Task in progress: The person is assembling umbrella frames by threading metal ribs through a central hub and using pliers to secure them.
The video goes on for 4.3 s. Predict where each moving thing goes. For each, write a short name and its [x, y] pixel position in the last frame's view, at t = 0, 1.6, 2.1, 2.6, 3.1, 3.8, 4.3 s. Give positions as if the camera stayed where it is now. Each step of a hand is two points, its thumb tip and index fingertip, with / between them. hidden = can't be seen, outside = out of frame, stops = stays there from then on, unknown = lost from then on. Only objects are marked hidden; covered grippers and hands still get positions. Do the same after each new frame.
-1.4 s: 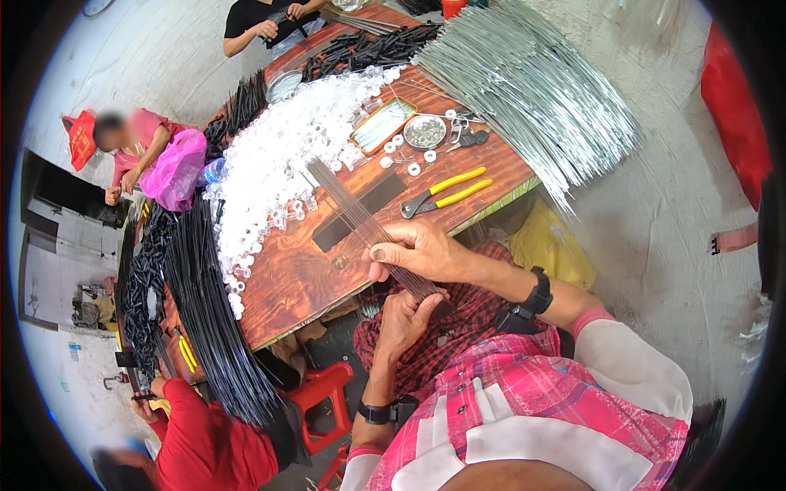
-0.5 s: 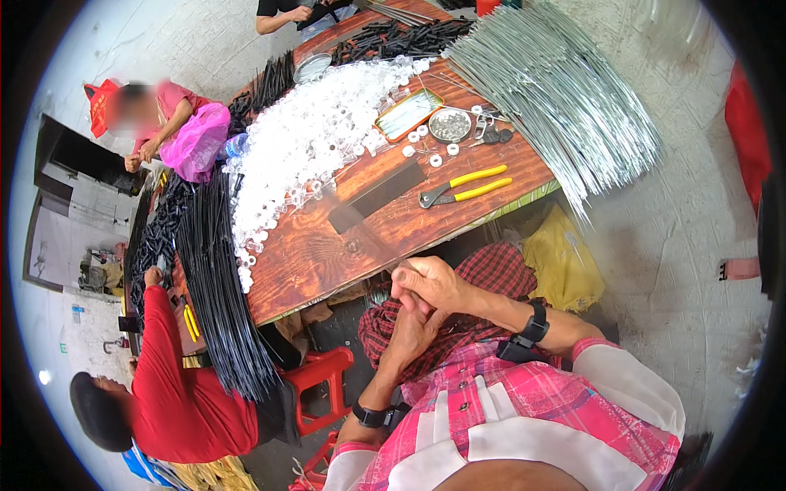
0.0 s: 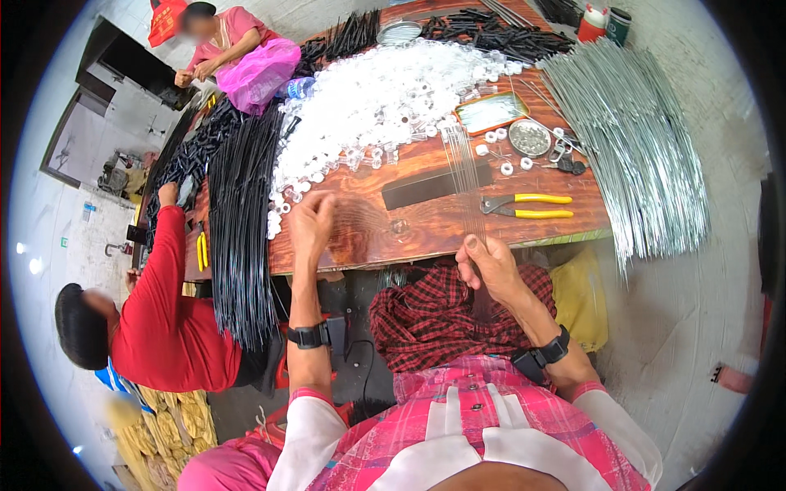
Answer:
bundle of thin brown metal ribs: [472, 218] [437, 240] [435, 238] [432, 237] [427, 243] stops
left hand: [336, 201]/[338, 201] [361, 183]/[375, 150] [364, 178]/[378, 148] [375, 180]/[369, 150] [381, 186]/[374, 155] [365, 188]/[365, 161] [362, 182]/[358, 156]
right hand: [469, 239]/[458, 261] [444, 268]/[436, 290] [444, 266]/[435, 288] [440, 263]/[431, 284] [436, 267]/[428, 285] [438, 268]/[417, 294] [438, 263]/[418, 279]

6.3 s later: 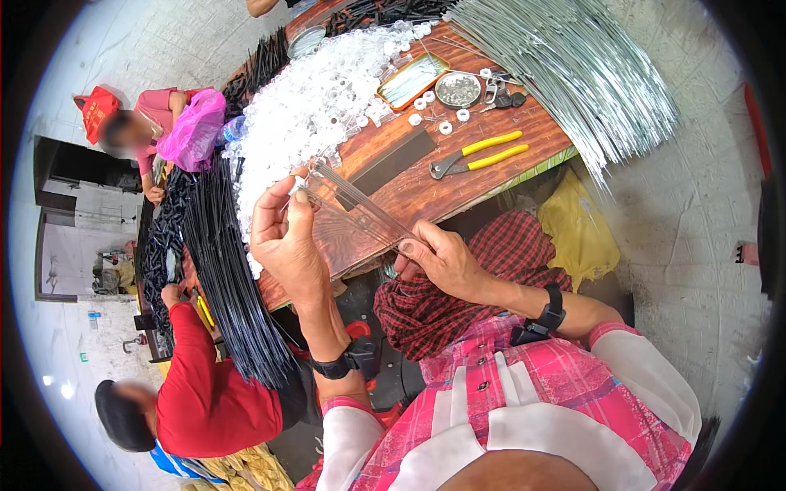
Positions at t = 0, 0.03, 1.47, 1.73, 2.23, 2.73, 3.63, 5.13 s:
bundle of thin brown metal ribs: [383, 225] [383, 225] [382, 231] [380, 239] [378, 241] [379, 239] [379, 242] [382, 251]
white plastic umbrella hub: [298, 187] [299, 186] [296, 193] [294, 201] [292, 203] [294, 202] [292, 202] [296, 214]
left hand: [299, 192]/[292, 178] [299, 192]/[293, 178] [297, 200]/[284, 188] [296, 205]/[280, 190] [297, 207]/[282, 197] [297, 211]/[283, 195] [297, 206]/[280, 195] [300, 229]/[276, 194]
right hand: [405, 244]/[413, 253] [405, 243]/[413, 253] [402, 245]/[412, 258] [401, 253]/[409, 263] [403, 253]/[408, 254] [404, 254]/[410, 254] [404, 254]/[414, 258] [404, 261]/[414, 266]

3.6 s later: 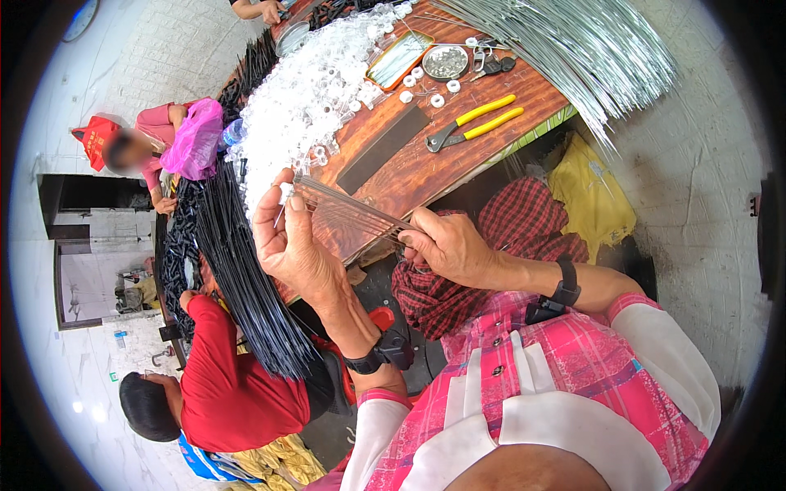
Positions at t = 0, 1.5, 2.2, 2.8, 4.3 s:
bundle of thin brown metal ribs: [378, 222] [381, 231] [382, 231] [379, 239] [383, 192]
white plastic umbrella hub: [286, 193] [290, 204] [291, 209] [288, 211] [259, 129]
left hand: [291, 196]/[274, 188] [295, 218]/[269, 187] [291, 225]/[273, 190] [290, 236]/[268, 199] [253, 149]/[246, 121]
right hand: [407, 233]/[418, 235] [407, 239]/[419, 244] [405, 243]/[406, 245] [403, 247]/[399, 247] [391, 213]/[394, 222]

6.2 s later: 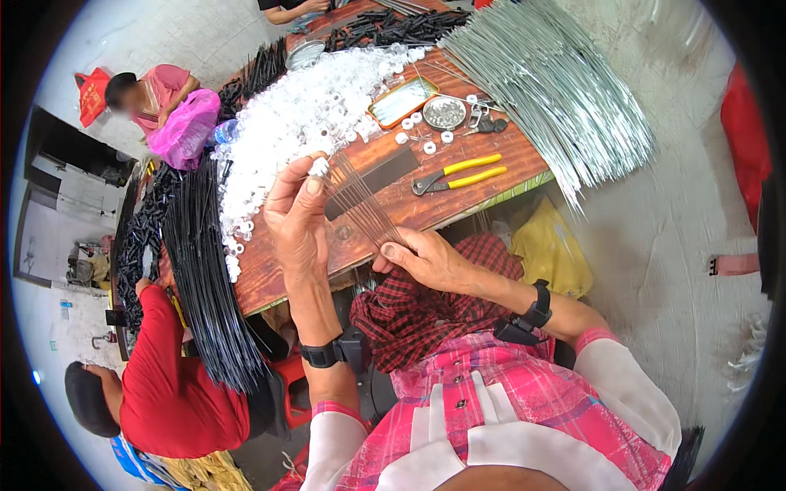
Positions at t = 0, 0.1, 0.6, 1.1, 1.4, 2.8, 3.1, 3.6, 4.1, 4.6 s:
bundle of thin brown metal ribs: [382, 231] [377, 230] [373, 232] [373, 234] [372, 235] [378, 243] [379, 242] [380, 239] [377, 241] [378, 250]
white plastic umbrella hub: [319, 169] [315, 169] [314, 170] [312, 174] [311, 180] [307, 176] [308, 174] [312, 168] [310, 179] [305, 187]
left hand: [309, 183]/[302, 159] [306, 184]/[299, 159] [306, 188]/[298, 162] [306, 193]/[298, 164] [305, 199]/[293, 174] [317, 191]/[300, 161] [316, 187]/[304, 157] [321, 179]/[306, 152] [314, 195]/[303, 158] [327, 194]/[307, 159]
right hand: [386, 247]/[379, 251] [385, 246]/[378, 252] [367, 220]/[365, 208] [354, 203]/[367, 203] [352, 209]/[370, 211] [343, 213]/[359, 219] [345, 215]/[355, 219] [348, 210]/[364, 215] [347, 218]/[364, 227] [341, 226]/[361, 227]

